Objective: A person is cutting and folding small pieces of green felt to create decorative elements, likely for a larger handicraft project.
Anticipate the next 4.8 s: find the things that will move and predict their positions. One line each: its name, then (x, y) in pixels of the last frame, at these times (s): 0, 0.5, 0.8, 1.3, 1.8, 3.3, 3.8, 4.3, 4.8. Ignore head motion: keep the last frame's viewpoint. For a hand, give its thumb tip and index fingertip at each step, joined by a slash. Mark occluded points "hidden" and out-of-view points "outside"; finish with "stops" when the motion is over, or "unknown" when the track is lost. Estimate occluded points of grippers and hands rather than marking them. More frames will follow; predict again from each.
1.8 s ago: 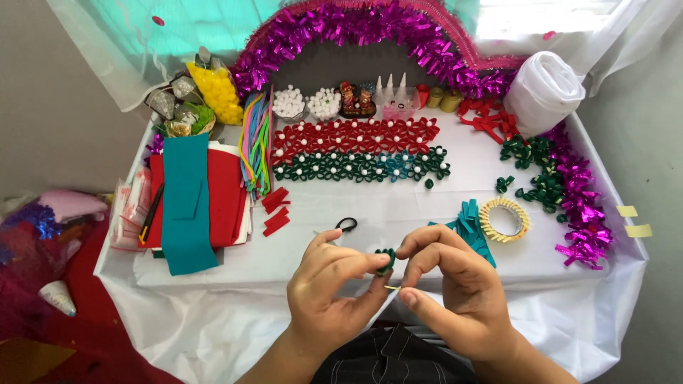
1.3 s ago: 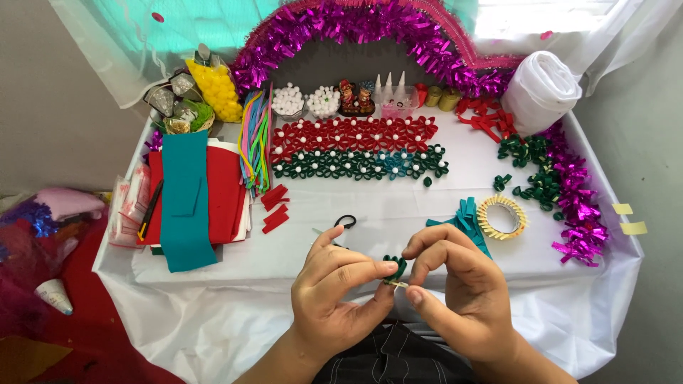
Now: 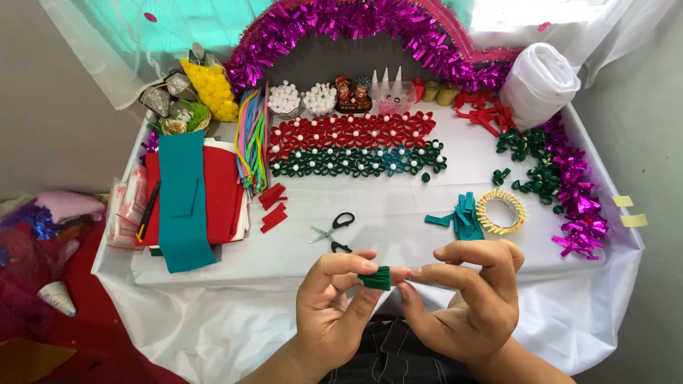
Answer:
bunch of dark green felt loops: (376, 278) (387, 272) (396, 273) (395, 271) (403, 278) (353, 261) (349, 258) (363, 262) (366, 265)
small dark green felt loop piece: (426, 177) (426, 177) (426, 177) (426, 177) (426, 177) (425, 177) (423, 174) (419, 223) (504, 220)
thin pale yellow tape strip: hidden (409, 300) (393, 292) hidden hidden (345, 265) (340, 260) (355, 265) (358, 269)
left hand: (375, 285)/(371, 275) (379, 277)/(378, 270) (389, 284)/(391, 274) (391, 285)/(392, 276) (397, 296)/(393, 291) (342, 273)/(335, 269) (338, 268)/(332, 264) (352, 273)/(345, 269) (355, 276)/(349, 273)
right hand: (403, 278)/(417, 274) (420, 298)/(418, 294) (402, 295)/(402, 290) (400, 289)/(404, 286) (401, 290)/(421, 270) (419, 179)/(428, 176) (424, 180)/(427, 177) (432, 235)/(421, 210) (509, 230)/(514, 215)

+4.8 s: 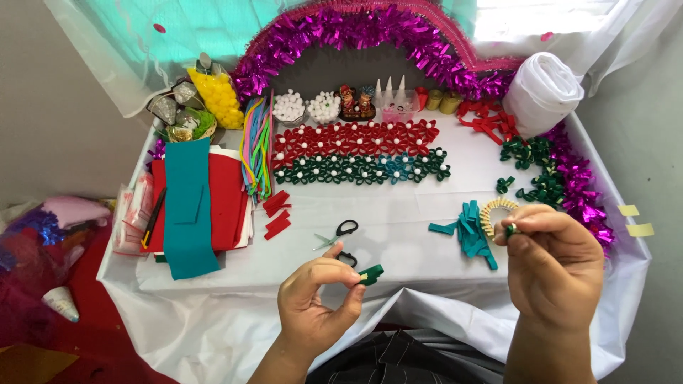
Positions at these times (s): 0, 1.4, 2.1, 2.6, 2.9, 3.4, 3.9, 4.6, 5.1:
bunch of dark green felt loops: (370, 274) (388, 292) (391, 299) (395, 301) (393, 300) (390, 296) (392, 301) (393, 308) (390, 300)
small dark green felt loop piece: (510, 230) (404, 293) (416, 307) (413, 301) (408, 298) (402, 298) hidden hidden hidden
left hand: (360, 285)/(354, 281) (388, 307)/(379, 291) (393, 316)/(383, 298) (394, 313)/(389, 299) (390, 313)/(390, 298) (388, 318)/(381, 282) (388, 321)/(381, 301) (384, 324)/(369, 285) (384, 312)/(368, 290)
right hand: (515, 239)/(520, 225) (397, 300)/(407, 286) (414, 315)/(435, 295) (407, 309)/(426, 292) (400, 305)/(417, 290) (401, 308)/(419, 305) (401, 319)/(407, 311) (404, 318)/(418, 289) (394, 328)/(405, 279)

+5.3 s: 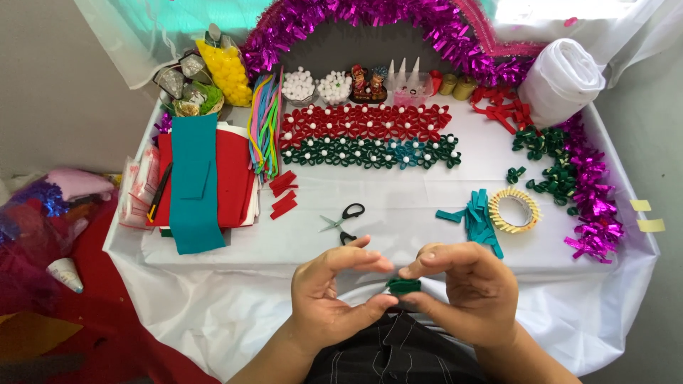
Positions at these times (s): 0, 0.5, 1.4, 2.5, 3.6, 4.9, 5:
left hand: (393, 296)/(376, 260) (388, 289)/(366, 245) (398, 294)/(368, 236) (398, 298)/(394, 284) (401, 293)/(396, 283) (387, 286)/(383, 286) (389, 288)/(385, 288)
right hand: (407, 300)/(427, 264) (404, 297)/(422, 274) (413, 293)/(433, 265) (414, 299)/(422, 282) (414, 297)/(415, 292) (414, 284)/(409, 278) (415, 282)/(410, 276)

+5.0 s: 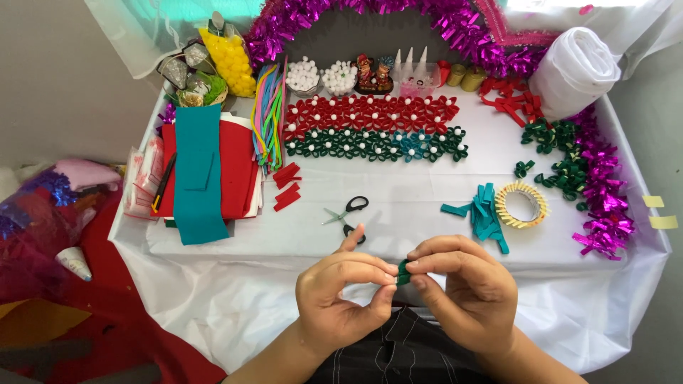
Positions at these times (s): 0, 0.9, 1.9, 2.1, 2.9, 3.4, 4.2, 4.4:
bunch of dark green felt loops: (403, 273) (406, 273) (411, 283) (407, 286) (401, 300) (403, 299) (401, 295) (399, 289)
left hand: (391, 281)/(386, 281) (385, 278)/(381, 279) (392, 293)/(385, 287) (394, 300)/(385, 291) (395, 304)/(380, 292) (398, 314)/(391, 290) (399, 327)/(390, 274) (397, 308)/(391, 280)
right hand: (417, 276)/(412, 270) (408, 286)/(421, 277) (407, 306)/(433, 284) (408, 310)/(426, 296) (409, 313)/(425, 306) (408, 309)/(419, 304) (408, 309)/(423, 294) (406, 301)/(421, 292)

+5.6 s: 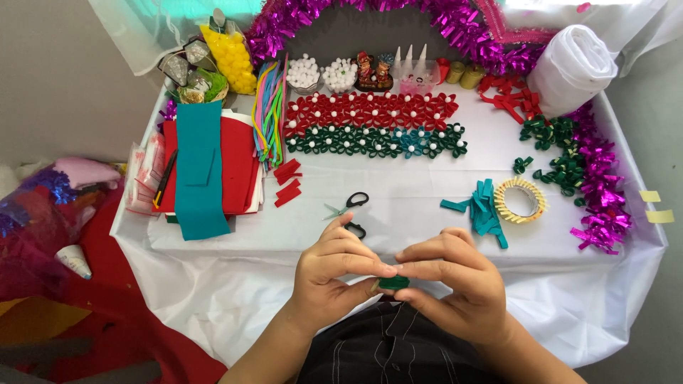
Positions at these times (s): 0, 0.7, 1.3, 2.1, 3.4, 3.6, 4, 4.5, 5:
bunch of dark green felt loops: (394, 283) (394, 281) (397, 277) (399, 278) (396, 277) (398, 275) (391, 266) (400, 251) (393, 236)
left hand: (389, 285)/(390, 271) (394, 292)/(390, 269) (393, 284)/(389, 266) (390, 284)/(388, 284) (391, 284)/(369, 255) (393, 283)/(389, 266) (382, 267)/(379, 262) (393, 267)/(384, 250) (400, 248)/(392, 216)
right hand: (399, 292)/(398, 272) (398, 294)/(406, 278) (399, 290)/(404, 273) (400, 285)/(412, 283) (401, 287)/(421, 277) (403, 291)/(423, 274) (405, 296)/(432, 267) (415, 258)/(427, 245) (429, 228)/(441, 204)

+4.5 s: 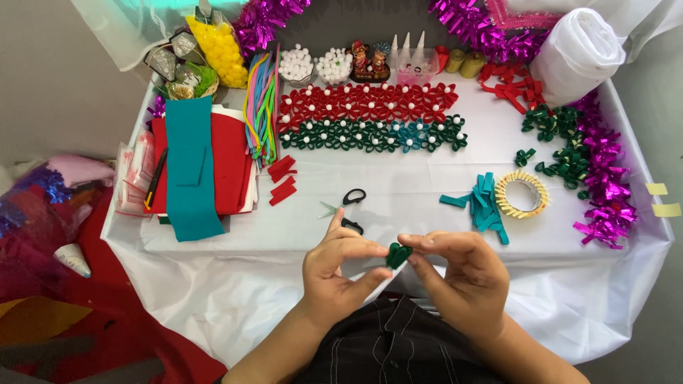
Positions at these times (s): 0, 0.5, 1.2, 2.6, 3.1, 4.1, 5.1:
bunch of dark green felt loops: (397, 255) (391, 236) (385, 238) hidden hidden hidden hidden
small pale yellow tape piece: hidden hidden hidden (419, 242) (422, 249) (410, 262) hidden
left hand: (390, 272)/(381, 254) (398, 249)/(390, 214) (385, 245)/(381, 229) (421, 236)/(422, 231) (419, 251)/(416, 245) (405, 266)/(400, 263) (407, 267)/(402, 265)
right hand: (413, 261)/(426, 248) (428, 228)/(440, 202) (551, 215)/(552, 216) (429, 254)/(427, 241) (428, 259)/(426, 250) (420, 270)/(415, 258) (415, 266)/(413, 264)

